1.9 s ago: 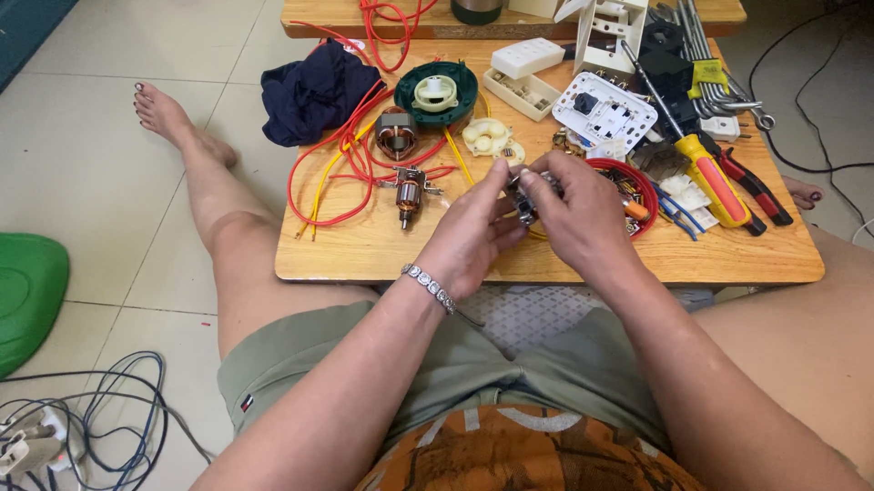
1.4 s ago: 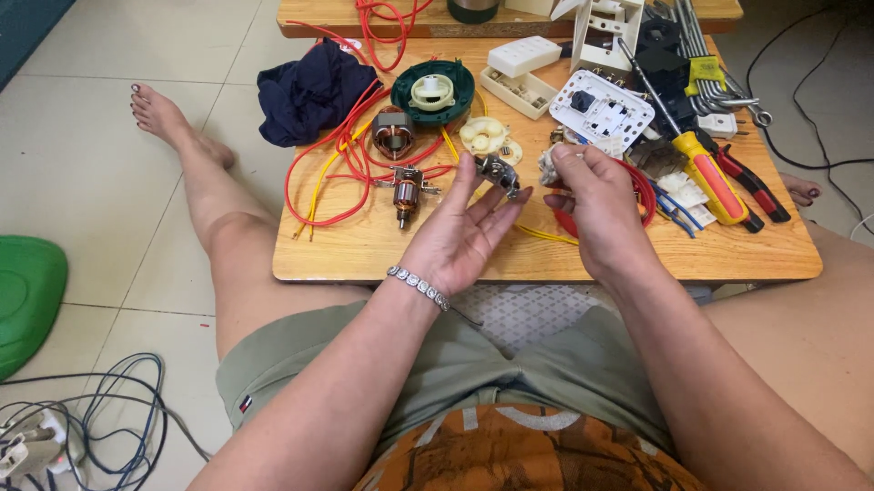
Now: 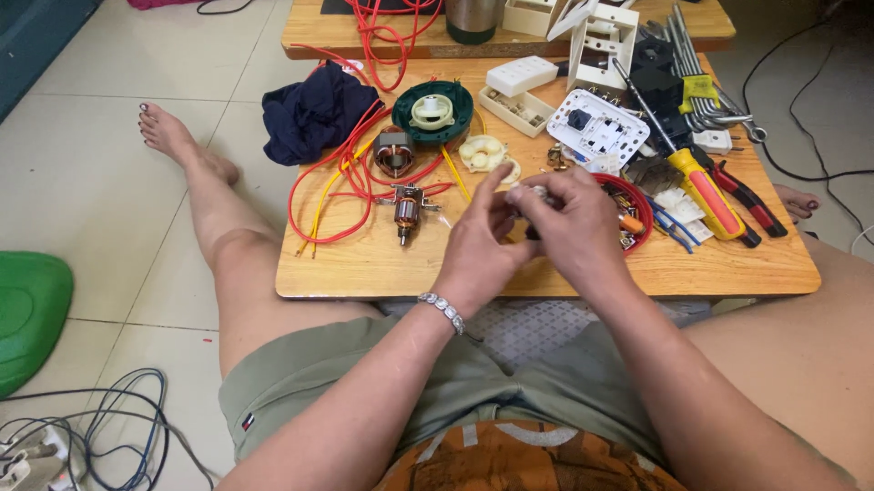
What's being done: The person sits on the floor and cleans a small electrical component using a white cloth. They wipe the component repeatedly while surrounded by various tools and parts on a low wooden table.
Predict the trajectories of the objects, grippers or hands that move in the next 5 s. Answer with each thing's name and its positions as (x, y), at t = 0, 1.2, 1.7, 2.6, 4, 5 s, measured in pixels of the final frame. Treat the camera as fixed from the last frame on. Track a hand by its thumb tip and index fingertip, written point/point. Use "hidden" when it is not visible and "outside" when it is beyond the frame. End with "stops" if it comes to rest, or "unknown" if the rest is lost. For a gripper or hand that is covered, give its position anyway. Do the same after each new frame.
small metal and black electrical component: (527, 218) (519, 213) (515, 209) (499, 205) (489, 209) (494, 223)
small white cloth: (530, 195) (538, 193) (547, 194) (517, 192) (511, 198) (505, 209)
left hand: (552, 247)/(508, 164) (536, 242)/(488, 157) (529, 234)/(479, 156) (521, 216)/(492, 175) (518, 213)/(498, 191) (488, 232)/(495, 205)
right hand: (519, 195)/(524, 189) (523, 197)/(530, 193) (534, 200)/(538, 196) (516, 197)/(519, 187) (516, 209)/(516, 198) (515, 211)/(507, 199)

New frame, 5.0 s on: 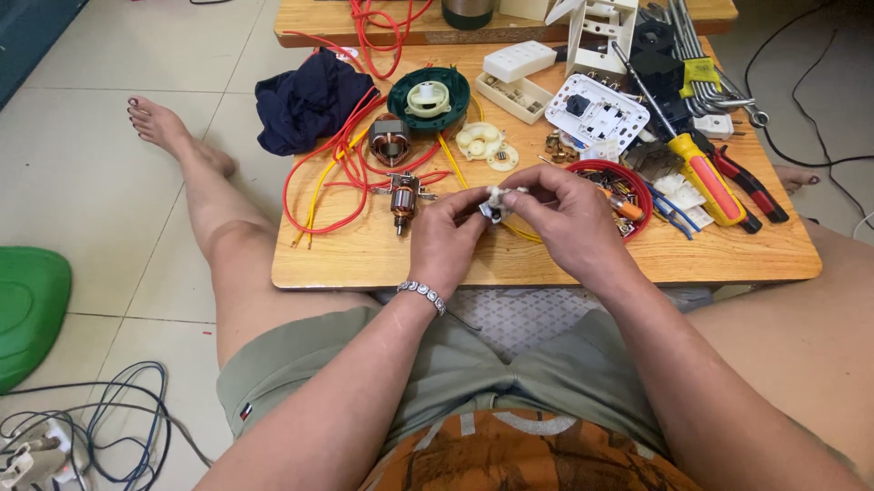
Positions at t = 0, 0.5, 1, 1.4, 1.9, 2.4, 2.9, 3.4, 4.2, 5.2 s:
left hand: (485, 221)/(492, 193) (488, 220)/(490, 193) (508, 223)/(488, 201) (505, 225)/(488, 206) (499, 224)/(479, 202) (502, 228)/(487, 195) (503, 228)/(487, 203) (504, 231)/(492, 211) (508, 228)/(497, 216) (500, 231)/(491, 219)
right hand: (511, 198)/(503, 187) (503, 208)/(502, 191) (505, 205)/(511, 195) (502, 207)/(505, 193) (500, 210)/(500, 202) (500, 191)/(500, 177) (494, 190)/(492, 177) (490, 201)/(488, 194) (503, 196)/(512, 184) (489, 205)/(497, 197)

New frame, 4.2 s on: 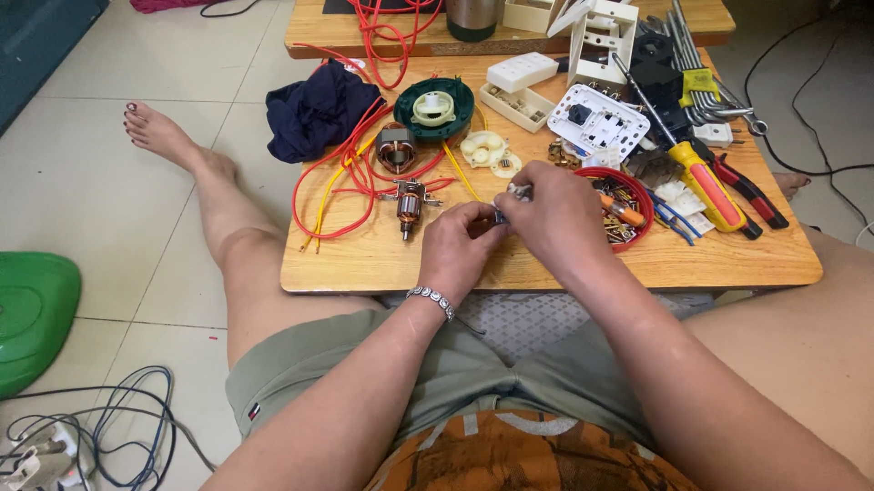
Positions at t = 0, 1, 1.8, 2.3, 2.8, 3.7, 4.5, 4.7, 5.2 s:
small white cloth: (519, 192) (506, 198) (503, 207) (517, 194) (505, 207) (502, 211) (513, 199) (513, 203) (526, 206)
left hand: (512, 233)/(501, 220) (504, 236)/(495, 224) (511, 241)/(502, 224) (509, 239)/(501, 227) (514, 241)/(502, 224) (521, 237)/(494, 211) (502, 224)/(497, 195) stops
right hand: (507, 200)/(516, 190) (494, 210)/(501, 202) (509, 202)/(508, 200) (504, 205)/(501, 199) (508, 203)/(506, 199) (509, 204)/(504, 199) (512, 203)/(509, 188) (509, 203)/(503, 194) (514, 212)/(512, 211)

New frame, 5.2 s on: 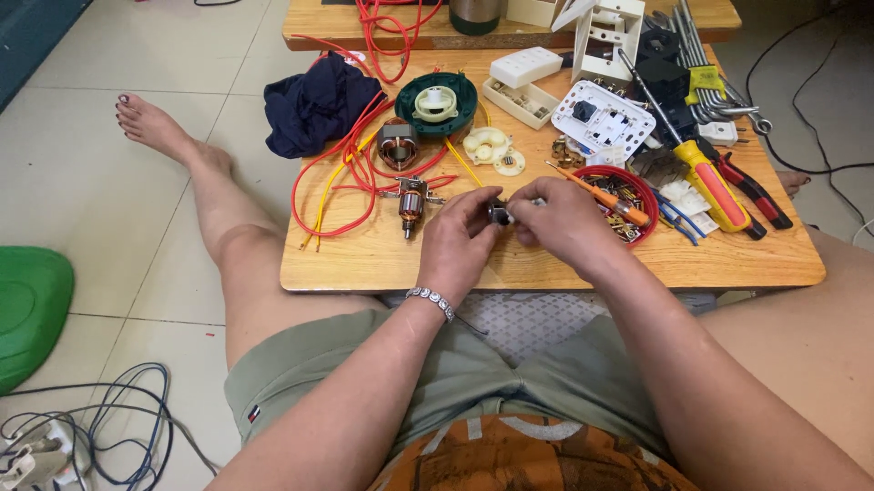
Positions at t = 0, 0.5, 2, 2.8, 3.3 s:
small white cloth: (527, 203) (517, 220) (488, 208) (489, 205) (496, 202)
left hand: (499, 232)/(500, 190) (514, 236)/(502, 191) (505, 231)/(480, 168) stops
right hand: (515, 209)/(514, 208) (517, 215)/(520, 203) (497, 208)/(490, 198) (492, 211)/(489, 195) (499, 203)/(495, 197)

